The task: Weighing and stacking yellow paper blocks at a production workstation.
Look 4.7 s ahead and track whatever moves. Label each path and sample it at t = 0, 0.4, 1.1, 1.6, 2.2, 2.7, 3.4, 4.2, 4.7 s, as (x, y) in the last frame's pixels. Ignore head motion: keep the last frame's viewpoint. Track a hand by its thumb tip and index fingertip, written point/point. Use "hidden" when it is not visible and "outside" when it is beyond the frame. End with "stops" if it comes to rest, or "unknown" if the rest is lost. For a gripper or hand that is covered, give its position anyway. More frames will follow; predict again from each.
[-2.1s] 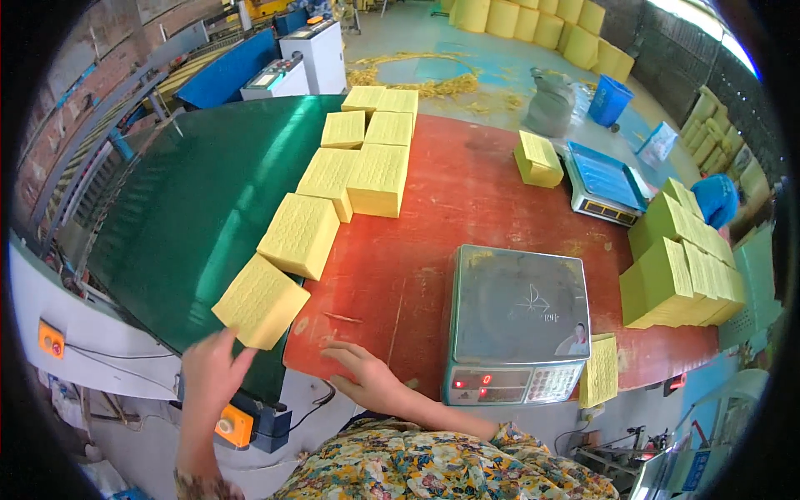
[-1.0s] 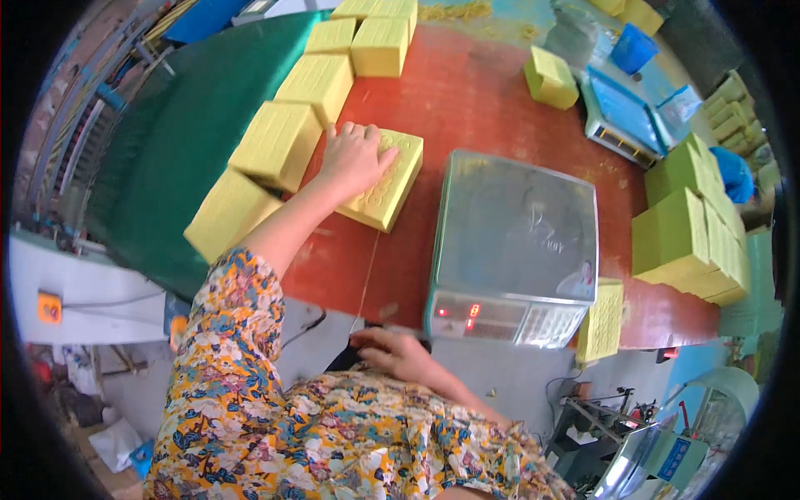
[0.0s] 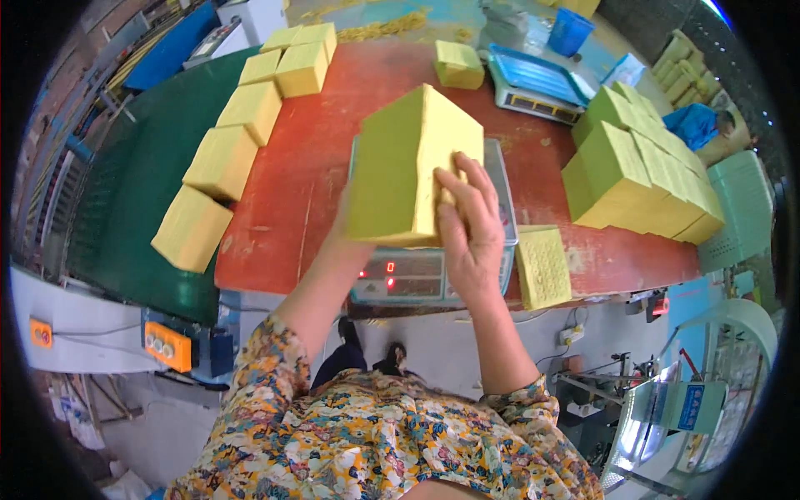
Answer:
yellow paper block: (412, 169) (424, 165) (423, 193) stops
yellow paper block: (301, 70) (301, 70) (308, 80) (313, 174) (273, 269) (272, 295) (427, 109) (426, 115) (430, 116)
left hand: (383, 167)/(400, 156) (359, 144)/(374, 147) (329, 68)/(307, 54) (312, 198)/(328, 152) (247, 312)/(247, 303) (254, 314)/(260, 296) (399, 71)/(417, 93) (399, 77)/(409, 99) (377, 73)/(394, 92)
right hand: (447, 208)/(445, 181) (455, 189)/(450, 166) (371, 139)/(373, 130) (325, 199)/(315, 172) (283, 255)/(295, 239) (286, 291)/(298, 271) (488, 112)/(467, 116) (478, 121)/(460, 133) (483, 132)/(471, 134)

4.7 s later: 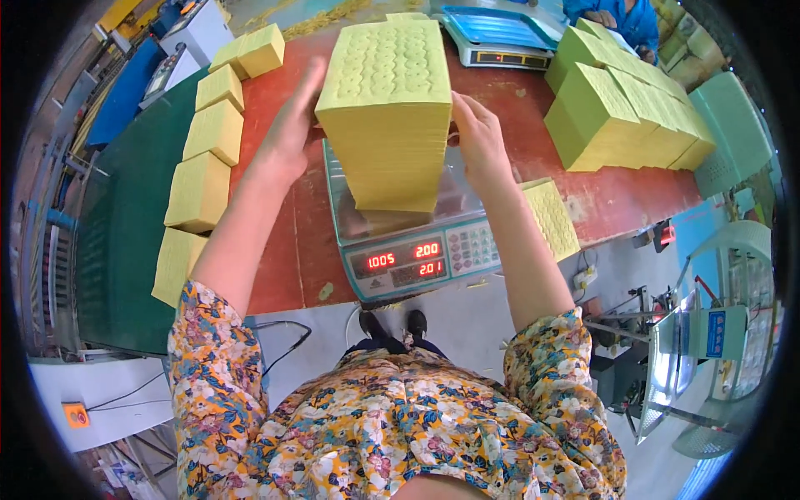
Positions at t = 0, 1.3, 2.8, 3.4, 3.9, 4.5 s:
thin bunch of yellow paper sheets: hidden hidden (404, 41) (401, 43) (397, 39) (512, 200)
left hand: (317, 65)/(343, 77) (325, 353)/(337, 345) (349, 108)/(344, 83) (383, 92)/(380, 69) (373, 80)/(374, 72) (461, 271)/(469, 268)
right hand: (448, 97)/(436, 100) (441, 339)/(428, 332) (454, 242)/(436, 241) (454, 238)/(436, 234) (452, 250)/(434, 247) (537, 231)/(499, 202)

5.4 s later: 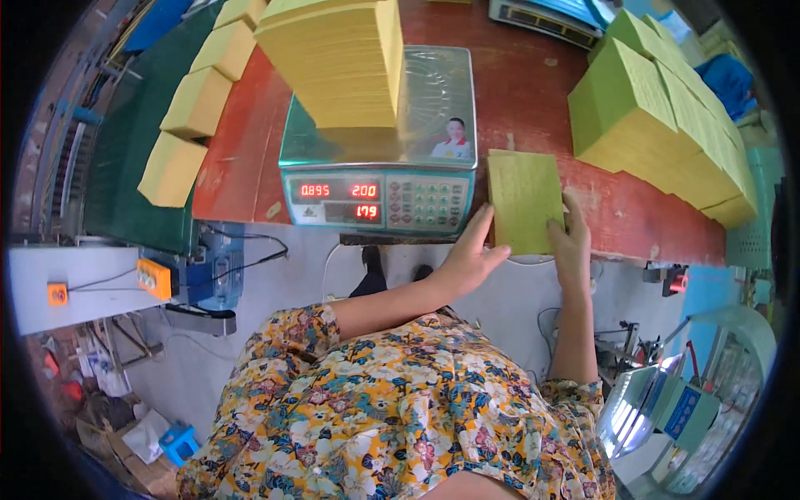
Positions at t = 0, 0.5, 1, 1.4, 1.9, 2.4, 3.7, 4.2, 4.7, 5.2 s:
yellow paper block: (332, 35) (332, 35) (332, 35) (352, 11) (359, 15) (333, 26) stops
few yellow paper sheets: hidden hidden hidden hidden hidden hidden (532, 202) (531, 200) (539, 228) (522, 252)
left hand: (507, 249)/(497, 203) (509, 241)/(502, 196) (283, 102)/(250, 60) (317, 50)/(274, 7) (277, 37)/(282, 3) (194, 157)/(197, 121) (526, 238)/(528, 226) (521, 249)/(524, 232) (532, 271)/(534, 264) (487, 247)/(484, 237)
right hand: (552, 224)/(555, 193) (553, 223)/(560, 199) (487, 60)/(480, 40) outside outside (549, 135)/(532, 115) (548, 274)/(539, 265) (546, 280)/(539, 271) (566, 280)/(551, 269) (537, 280)/(543, 252)

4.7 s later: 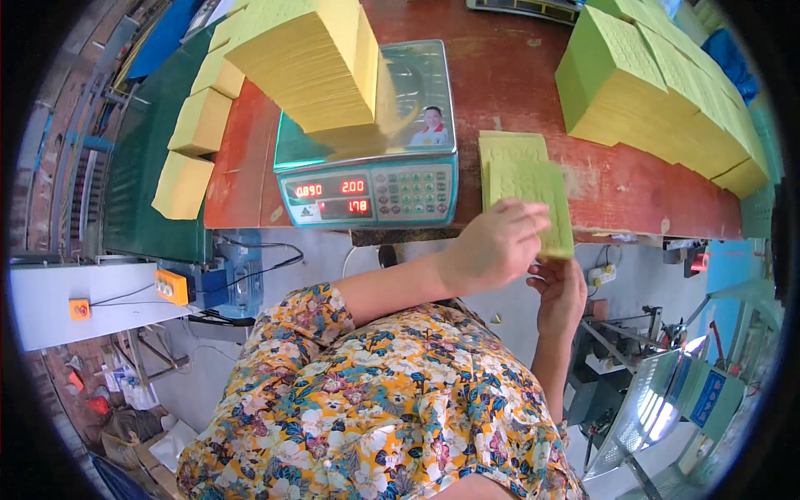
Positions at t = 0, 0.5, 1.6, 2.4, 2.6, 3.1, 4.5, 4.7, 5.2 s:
yellow paper block: (338, 100) (338, 100) (338, 100) (338, 100) (338, 100) (338, 100) (364, 126) (334, 162) (347, 157)
yellow paper block: (304, 47) (304, 47) (304, 47) (304, 47) (304, 47) (304, 47) (335, 29) (313, 58) (303, 63)
few yellow paper sheets: (531, 209) (513, 233) outside outside hidden hidden hidden hidden hidden
left hand: (526, 253)/(528, 245) (474, 230)/(473, 221) (260, 3)/(258, 23) (217, 64)/(231, 84) (210, 184)/(223, 203) (236, 231)/(254, 248) (315, 45)/(347, 43) (301, 81)/(333, 72) (233, 48)/(278, 27)
right hand: (567, 261)/(550, 251) (533, 262)/(539, 233) outside (369, 14)/(368, 5) (413, 143)/(402, 136) (447, 197)/(436, 192) (404, 104)/(401, 92) (387, 140)/(390, 122) (402, 183)/(401, 177)

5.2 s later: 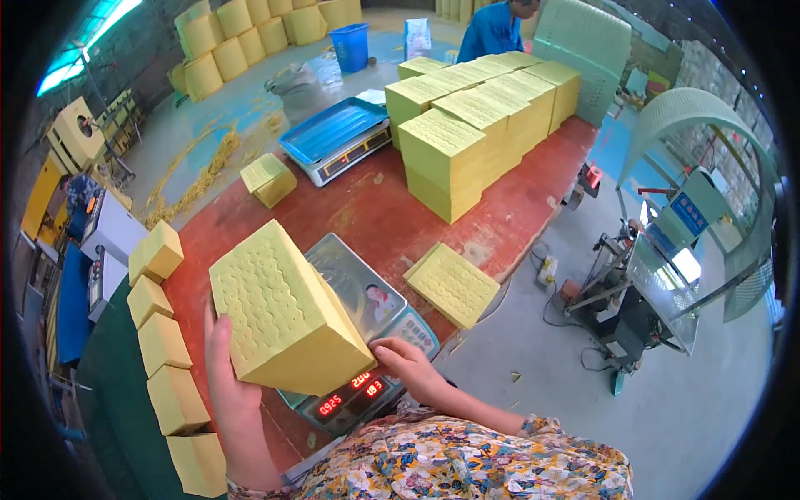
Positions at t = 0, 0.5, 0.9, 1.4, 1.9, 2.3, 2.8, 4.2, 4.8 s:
yellow paper block: (338, 359) (394, 331) (533, 244) (565, 217) (566, 217) (584, 161) (591, 127) (584, 119) (584, 119)
yellow paper block: (278, 312) (332, 298) (518, 209) (559, 169) (562, 168) (587, 123) (595, 100) (584, 98) (584, 98)
left hand: (205, 323)/(222, 290) (259, 334)/(281, 307) (479, 235)/(482, 234) (564, 177)/(555, 143) (550, 195)/(565, 168) (578, 145)/(592, 122) (585, 116)/(597, 98) (495, 374)/(474, 372) (386, 448)/(367, 450)
right hand: (380, 348)/(374, 346) (414, 331)/(393, 331) (541, 250)/(522, 254) (565, 215)/(552, 216) (557, 240)/(545, 237) (584, 182)/(577, 179) (587, 150)/(596, 144) (467, 326)/(461, 332) (361, 383)/(353, 392)

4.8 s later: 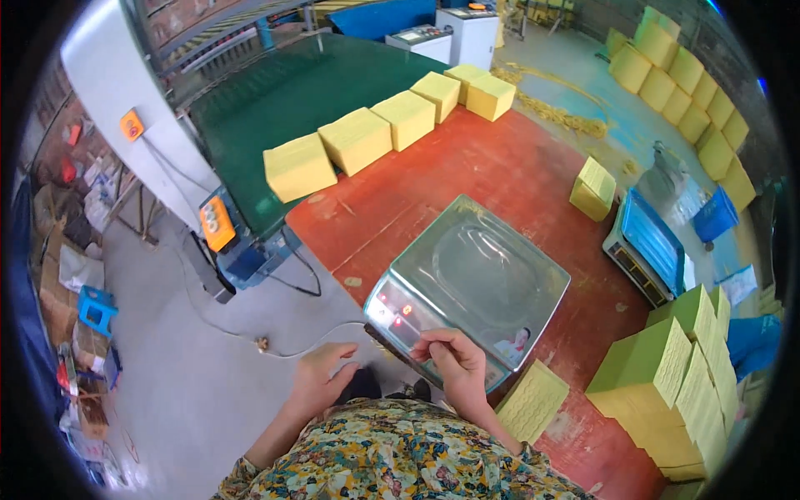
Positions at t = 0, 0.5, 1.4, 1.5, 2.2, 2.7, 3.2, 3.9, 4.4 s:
yellow paper block: (491, 96) (491, 96) (498, 96) (500, 98) (502, 100) (478, 149) (365, 231) (353, 257) (328, 257)
left hand: (357, 367)/(354, 349) (344, 155)/(353, 145) (508, 106)/(492, 87) (510, 113)/(494, 97) (514, 115)/(510, 94) (475, 172)/(491, 144) (342, 261)/(368, 223) (349, 266)/(364, 234) (320, 246)/(332, 217)
right hand: (433, 345)/(423, 338) (331, 252)/(341, 232) (356, 256)/(363, 243) (355, 245)/(365, 236) (349, 269)/(360, 260) (361, 248)/(368, 235) (320, 301)/(318, 295) (349, 293)/(341, 283) (336, 288)/(330, 277)

